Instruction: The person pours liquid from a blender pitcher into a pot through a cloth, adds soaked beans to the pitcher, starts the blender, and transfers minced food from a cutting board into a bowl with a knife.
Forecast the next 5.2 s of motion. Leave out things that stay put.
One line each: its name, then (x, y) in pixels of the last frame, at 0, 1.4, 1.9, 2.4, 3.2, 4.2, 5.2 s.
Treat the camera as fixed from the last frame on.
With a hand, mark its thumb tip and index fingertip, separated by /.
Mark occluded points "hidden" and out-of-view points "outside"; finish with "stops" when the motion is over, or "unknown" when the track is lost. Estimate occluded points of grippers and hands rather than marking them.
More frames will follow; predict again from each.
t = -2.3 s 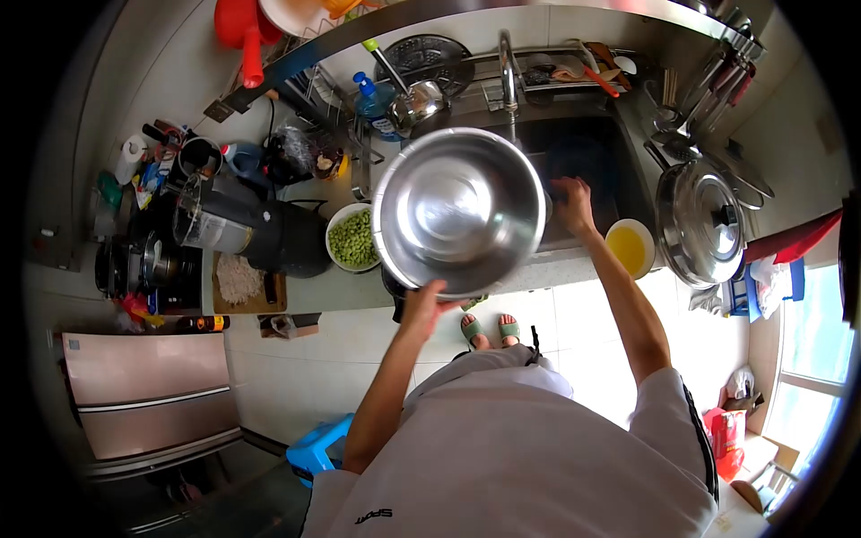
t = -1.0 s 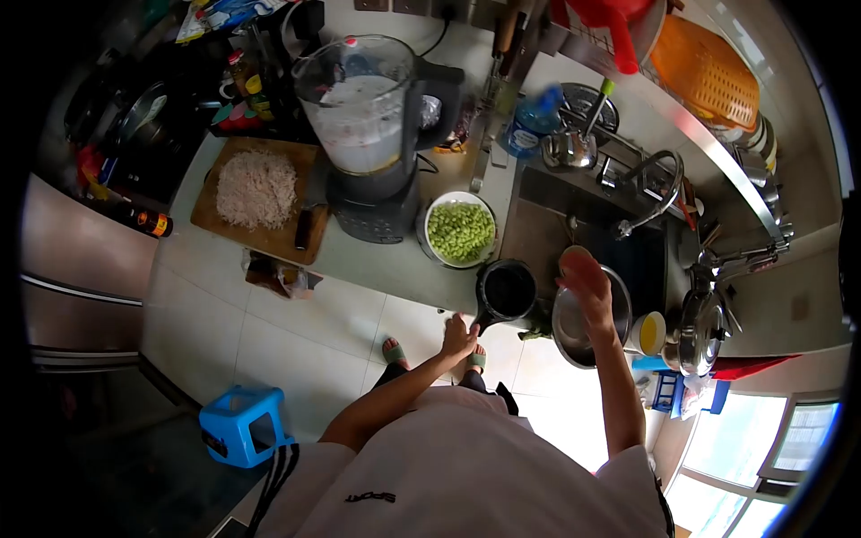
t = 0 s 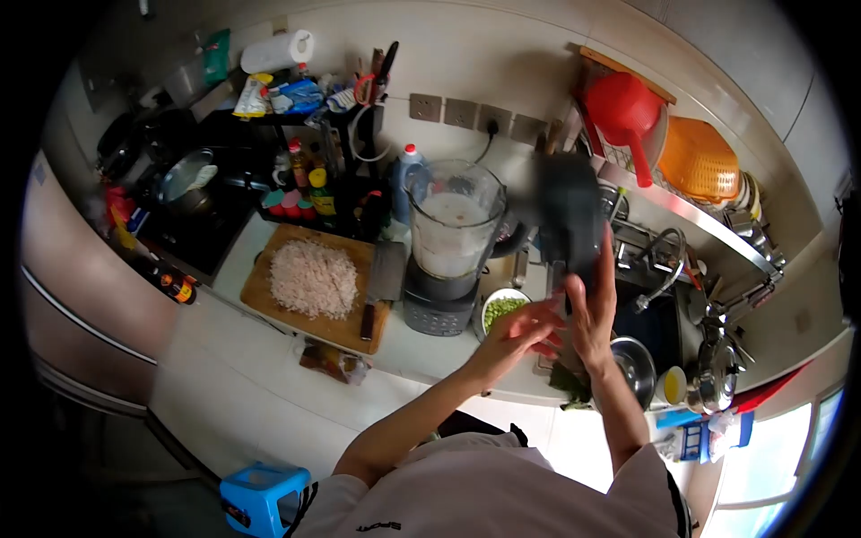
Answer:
black blender lid: (568, 215) (471, 199) (477, 199) (469, 200) (459, 197) stops
left hand: (546, 322)/(557, 306) (477, 175)/(488, 153) (483, 167)/(475, 150) (487, 174)/(466, 147) (414, 215)/(404, 177) (305, 401)/(308, 389) (329, 475)/(328, 465)
right hand: (570, 277)/(602, 232) (481, 262)/(534, 185) (519, 231)/(545, 179) (528, 232)/(545, 184) (566, 298)/(570, 290) (454, 331)/(465, 340) (453, 330)/(465, 341)

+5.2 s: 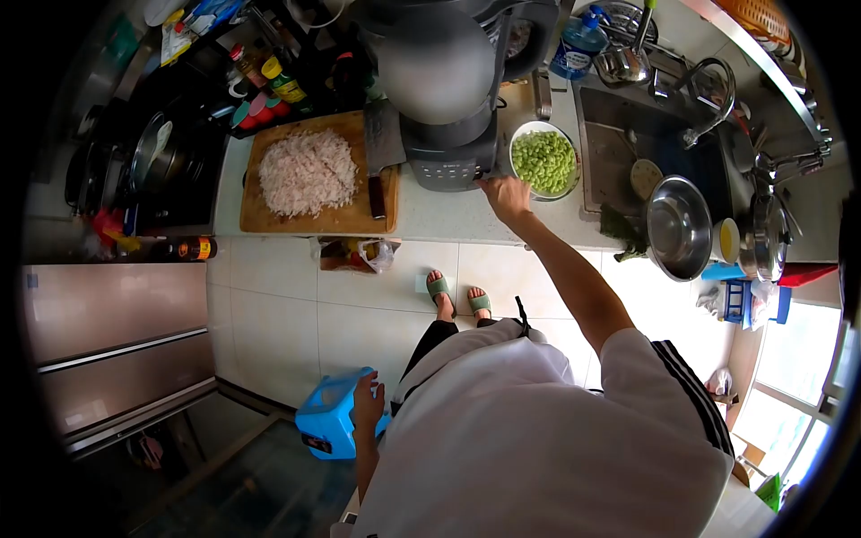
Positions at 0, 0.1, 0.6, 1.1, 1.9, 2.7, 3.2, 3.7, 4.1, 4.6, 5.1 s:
right hand: (476, 182)/(494, 192) (476, 182)/(494, 192) (476, 185)/(494, 193) (476, 185)/(492, 190) (478, 186)/(487, 190) (477, 187)/(491, 192) (474, 225)/(493, 229) (472, 197)/(493, 208) (450, 189)/(472, 201) (453, 190)/(473, 200) (461, 206)/(484, 217)

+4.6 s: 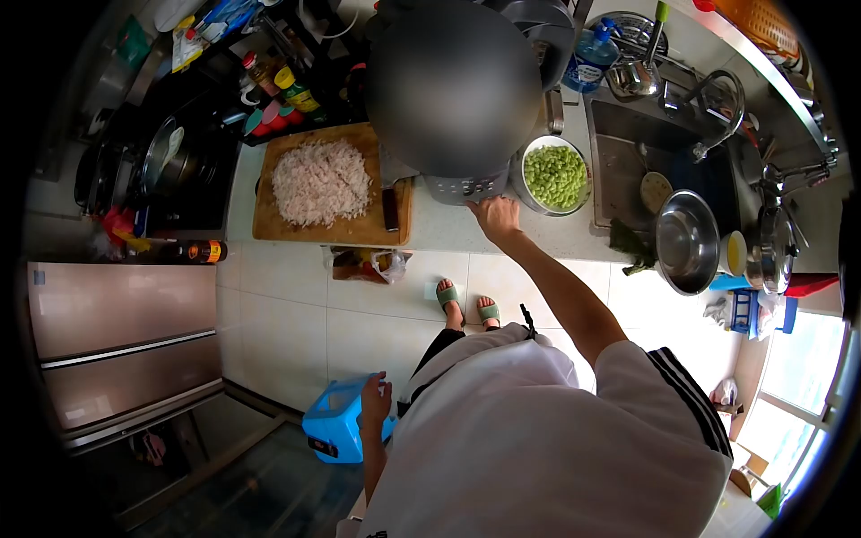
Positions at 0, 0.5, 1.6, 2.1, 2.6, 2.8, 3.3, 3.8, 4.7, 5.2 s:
stainless steel bowl: (687, 242) (687, 242) (686, 242) (706, 180) (694, 154) (692, 162) (646, 222) (644, 239) (572, 278) (311, 299)
left hand: (389, 384)/(384, 373) (388, 383)/(383, 371) (406, 372)/(403, 357) (375, 351)/(372, 337) (366, 349)/(363, 336) (368, 344)/(366, 331) (381, 360)/(379, 347) (410, 371)/(406, 358) (342, 360)/(340, 347) (290, 338)/(295, 332)
right hand: (466, 204)/(485, 214) (474, 221)/(496, 231) (677, 274)/(662, 277) (704, 233)/(722, 233) (712, 220)/(739, 210) (713, 225)/(742, 215) (665, 269)/(689, 255) (658, 291)/(680, 269) (560, 332)/(560, 314) (339, 298)/(339, 293)

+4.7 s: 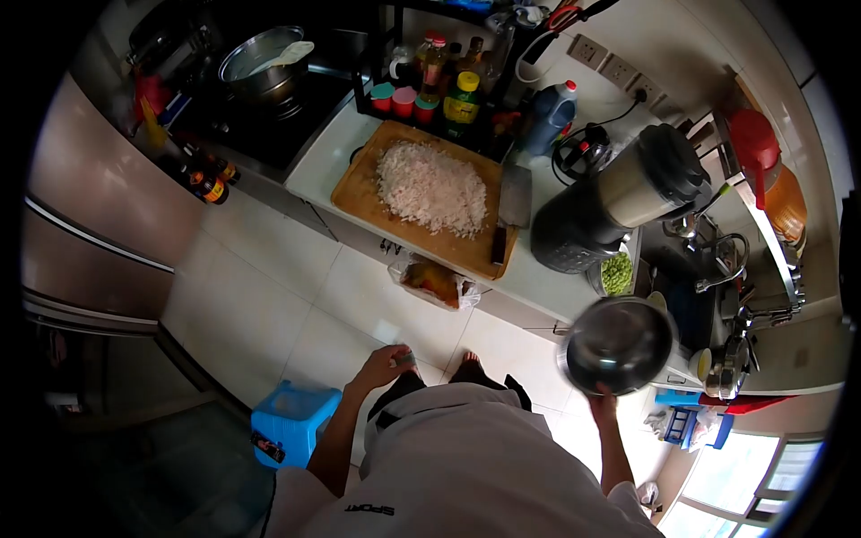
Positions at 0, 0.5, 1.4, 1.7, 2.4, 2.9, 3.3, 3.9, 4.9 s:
stainless steel bowl: (618, 346) (362, 288) (333, 150) (351, 161) (335, 285) (358, 271) (363, 258) stops
cleaver with dark handle: (513, 207) (513, 207) (513, 207) (512, 206) (517, 223) (471, 238) (443, 229) (473, 216) (416, 238)
left hand: (412, 365)/(410, 351) (337, 322)/(342, 318) (326, 188)/(330, 186) (327, 193)/(329, 193) (311, 319)/(313, 316) (343, 300)/(348, 300) (358, 285)/(362, 286) stops
right hand: (600, 384)/(600, 371) (450, 302)/(444, 298) (505, 251)/(512, 251) (497, 252)/(511, 255) (506, 254)/(514, 248) (448, 287)/(466, 270) (416, 275)/(431, 265) (468, 258)/(477, 240) (436, 299)/(435, 280)

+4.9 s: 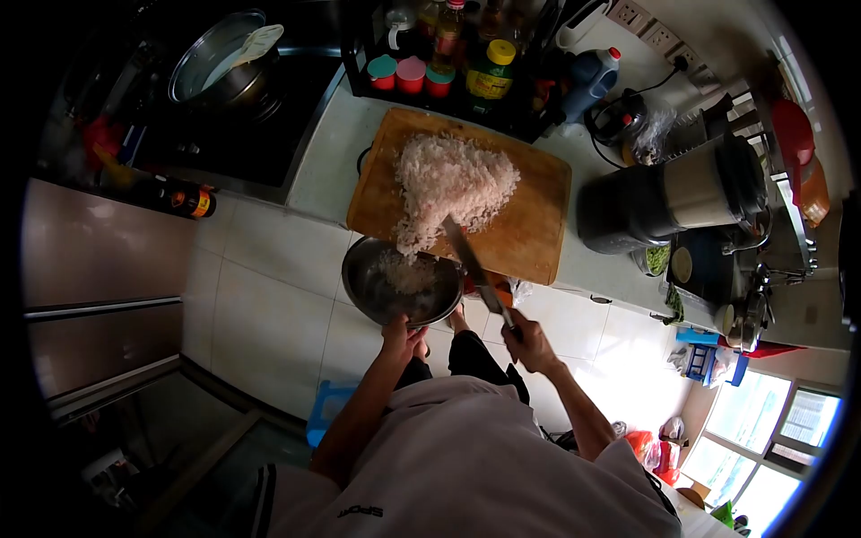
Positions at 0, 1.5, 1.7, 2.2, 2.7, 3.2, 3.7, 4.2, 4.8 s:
cleaver with dark handle: (474, 269) (440, 289) (473, 267) (501, 162) (449, 167) (459, 131) (401, 167) (394, 256) (503, 169)
right hand: (508, 334)/(501, 311) (478, 341)/(474, 315) (512, 299)/(508, 273) (523, 195)/(525, 185) (497, 184)/(488, 171) (494, 156)/(491, 144) (460, 161)/(444, 152) (442, 218)/(420, 219) (534, 196)/(530, 181)

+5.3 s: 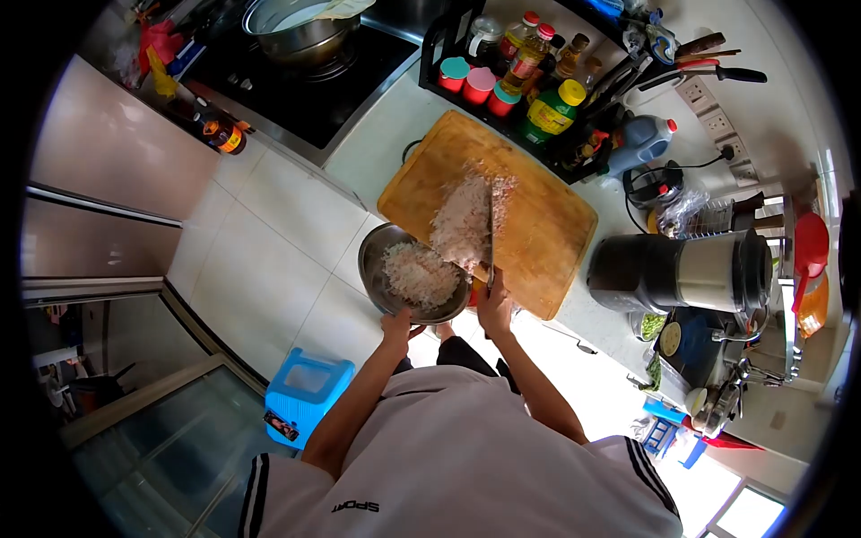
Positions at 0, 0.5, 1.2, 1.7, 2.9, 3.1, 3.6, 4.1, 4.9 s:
cleaver with dark handle: (490, 231) (483, 244) (480, 192) (420, 245) (448, 233) (507, 197) (493, 228) (443, 248) (439, 267)
right hand: (485, 284)/(493, 263) (488, 294)/(490, 283) (506, 219)/(500, 204) (478, 245)/(458, 233) (504, 246)/(486, 230) (544, 230)/(535, 213) (516, 258)/(512, 239) (483, 289)/(479, 271) (475, 306)/(474, 285)

